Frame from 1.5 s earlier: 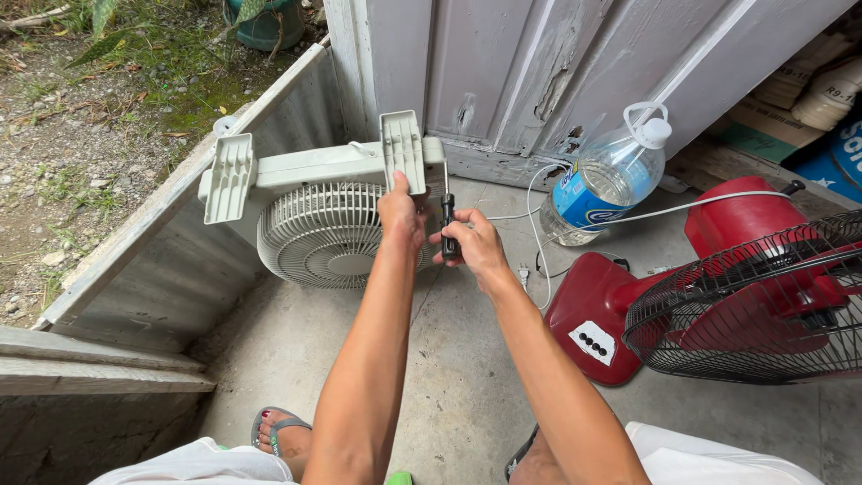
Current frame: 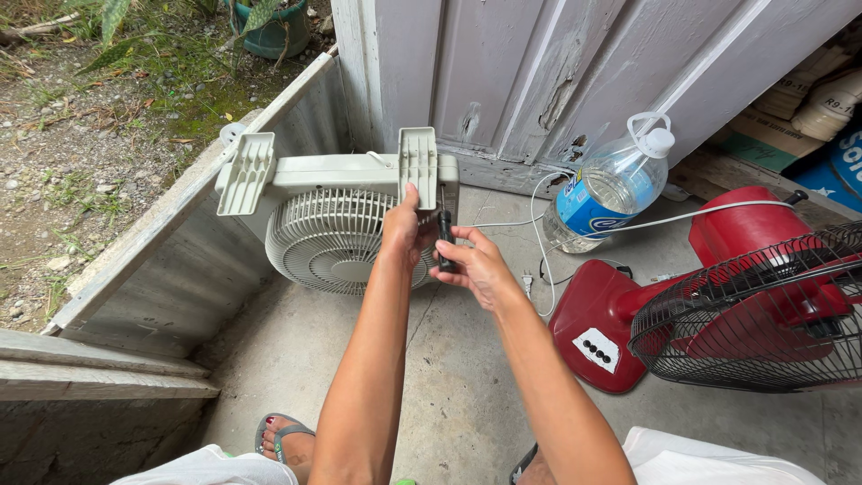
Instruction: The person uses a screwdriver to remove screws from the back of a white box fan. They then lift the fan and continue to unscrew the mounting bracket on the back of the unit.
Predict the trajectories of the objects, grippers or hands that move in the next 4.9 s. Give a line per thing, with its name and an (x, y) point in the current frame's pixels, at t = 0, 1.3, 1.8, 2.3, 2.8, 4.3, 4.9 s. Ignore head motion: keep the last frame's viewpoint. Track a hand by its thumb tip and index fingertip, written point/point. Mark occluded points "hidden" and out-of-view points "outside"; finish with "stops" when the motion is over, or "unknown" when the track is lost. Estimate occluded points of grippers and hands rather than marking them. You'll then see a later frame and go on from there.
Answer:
white box fan: (341, 216) (333, 216) (313, 208) (319, 209) (332, 217) stops
black-handled screwdriver: (444, 229) (433, 221) (414, 205) (421, 206) (441, 227) (439, 228) (452, 227)
left hand: (409, 186)/(431, 200) (424, 186)/(370, 152) (399, 172)/(347, 144) (409, 176)/(356, 145) (430, 192)/(372, 160) (427, 197)/(365, 168) (437, 202)/(377, 173)
right hand: (441, 242)/(445, 234) (431, 233)/(426, 227) (418, 210)/(410, 213) (422, 210)/(420, 216) (449, 225)/(441, 233) (451, 223)/(438, 235) (450, 225)/(447, 223)

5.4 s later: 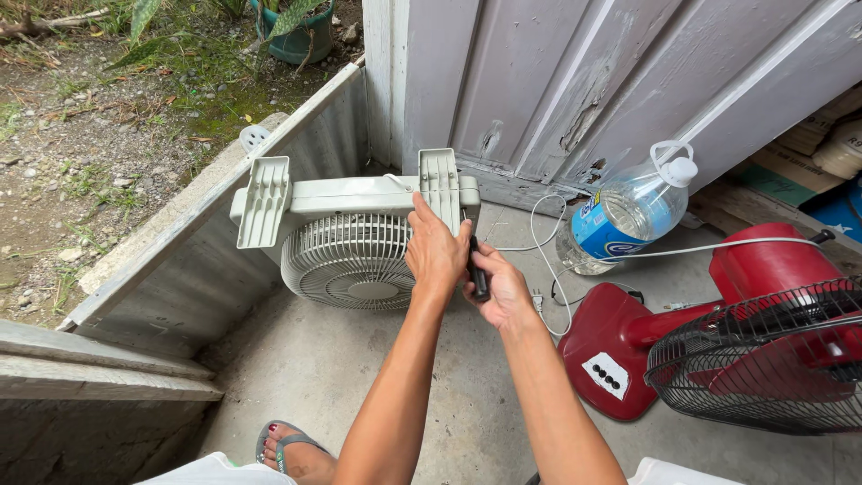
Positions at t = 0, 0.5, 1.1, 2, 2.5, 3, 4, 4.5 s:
right hand: (478, 252)/(470, 242) (481, 251)/(469, 242) (472, 250)/(462, 251) (481, 249)/(473, 253) (479, 254)/(472, 256) (464, 267)/(485, 240) (460, 268)/(475, 249) (486, 261)/(472, 254)

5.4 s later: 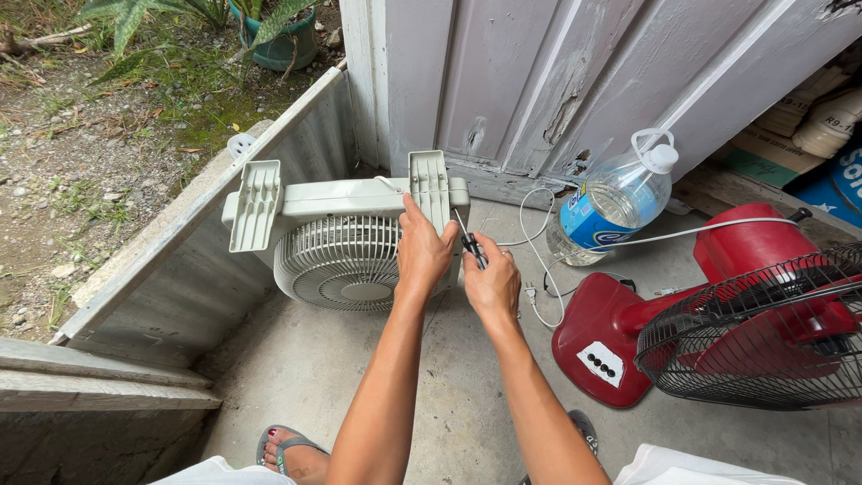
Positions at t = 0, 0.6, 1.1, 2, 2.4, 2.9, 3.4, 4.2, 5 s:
left hand: (454, 222)/(399, 192) (452, 223)/(399, 192) (454, 222)/(400, 193) (452, 221)/(398, 191) (454, 221)/(399, 191) (453, 221)/(398, 192) (451, 219)/(396, 190) (455, 219)/(399, 188) (433, 234)/(443, 188)
right hand: (467, 253)/(478, 232) (476, 248)/(462, 253) (459, 257)/(471, 250) (460, 254)/(464, 241) (462, 250)/(463, 242) (461, 252)/(465, 240) (468, 245)/(464, 232) (458, 262)/(465, 250) (464, 252)/(474, 225)

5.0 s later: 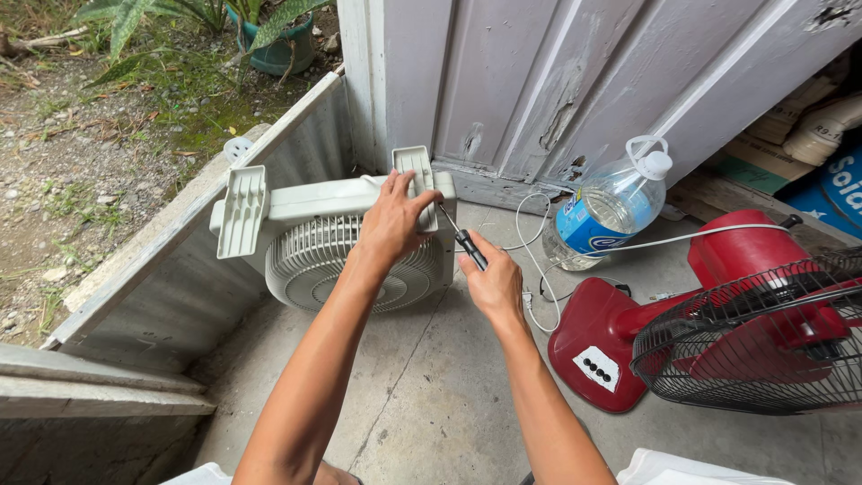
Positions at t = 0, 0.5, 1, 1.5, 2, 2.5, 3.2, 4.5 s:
black-handled screwdriver: (463, 238) (455, 237) (456, 232) (454, 231) (458, 229) (456, 230) (456, 231) (454, 218)
left hand: (430, 239)/(440, 193) (436, 227)/(437, 185) (434, 233)/(440, 187) (439, 231)/(442, 187) (434, 230)/(442, 185) (436, 230)/(441, 186) (434, 232)/(442, 186) (437, 216)/(437, 174)
right hand: (461, 257)/(471, 231) (456, 249)/(461, 237) (452, 242)/(465, 221) (450, 239)/(464, 219) (468, 240)/(466, 235) (449, 247)/(463, 235) (453, 258)/(464, 225) (454, 229)/(464, 208)

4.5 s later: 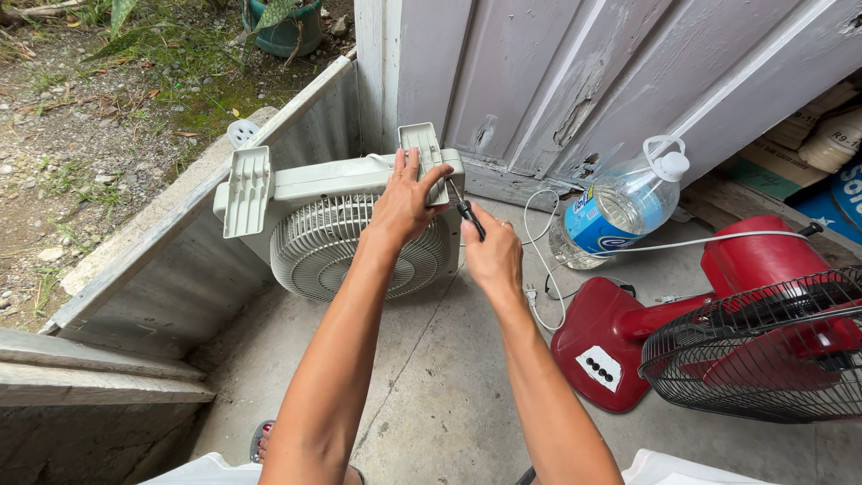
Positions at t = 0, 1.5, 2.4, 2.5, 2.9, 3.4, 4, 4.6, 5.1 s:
right hand: (466, 223)/(476, 202) (473, 233)/(461, 236) (460, 235)/(475, 220) (460, 234)/(467, 225) (464, 232)/(466, 224) (476, 225)/(465, 230) (460, 221)/(471, 206) (458, 229)/(461, 220) (470, 233)/(466, 213)

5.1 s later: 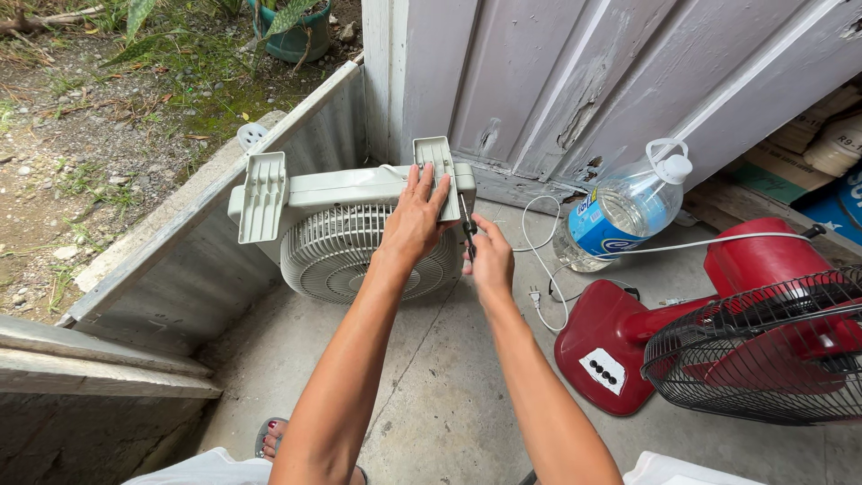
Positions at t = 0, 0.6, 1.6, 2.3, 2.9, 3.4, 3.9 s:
black-handled screwdriver: (470, 229) (473, 228) (468, 218) (471, 234) (455, 190) (436, 167) (385, 139)
left hand: (455, 223)/(445, 174) (454, 225)/(446, 176) (436, 226)/(402, 153) (436, 231)/(421, 161) (383, 221)/(359, 147) (374, 208)/(337, 170) (348, 206)/(312, 182)
right hand: (476, 236)/(472, 217) (467, 240)/(479, 219) (463, 229)/(470, 203) (460, 251)/(467, 239) (440, 201)/(434, 203) (420, 180)/(414, 185) (373, 160)/(373, 168)

